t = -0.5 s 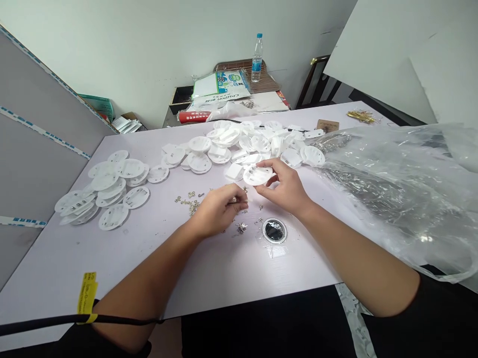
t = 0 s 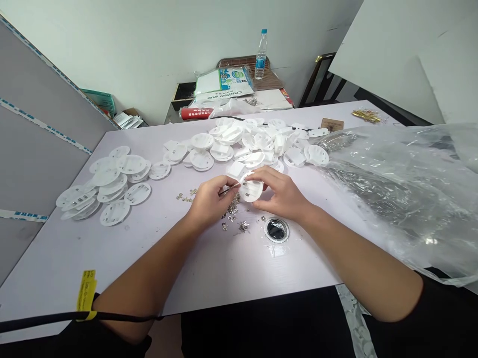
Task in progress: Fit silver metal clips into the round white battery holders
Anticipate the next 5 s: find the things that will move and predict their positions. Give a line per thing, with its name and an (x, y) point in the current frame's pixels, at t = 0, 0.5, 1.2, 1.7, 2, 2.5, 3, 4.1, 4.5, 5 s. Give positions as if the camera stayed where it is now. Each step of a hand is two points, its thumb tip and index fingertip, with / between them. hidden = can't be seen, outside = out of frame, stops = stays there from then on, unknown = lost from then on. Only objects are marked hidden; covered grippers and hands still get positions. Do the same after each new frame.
round white battery holder: (251, 189) (250, 189) (250, 192) (252, 192) (253, 197) (259, 199) (259, 202) stops
thin dark metal hand tool: (229, 188) (227, 190) (229, 191) (219, 184) (221, 184) hidden hidden hidden hidden hidden
left hand: (236, 189)/(238, 190) (238, 190)/(239, 190) (238, 190)/(240, 191) (242, 196)/(236, 191) (246, 201)/(237, 197) (233, 198)/(243, 199) (236, 201)/(247, 202) (230, 204)/(244, 208) (233, 205)/(247, 207) (231, 203)/(250, 205)
right hand: (254, 200)/(246, 182) (255, 200)/(245, 184) (255, 200)/(250, 190) (254, 208)/(254, 192) (250, 215)/(254, 196) (266, 206)/(255, 196) (265, 208)/(258, 201) (264, 210)/(262, 203) stops

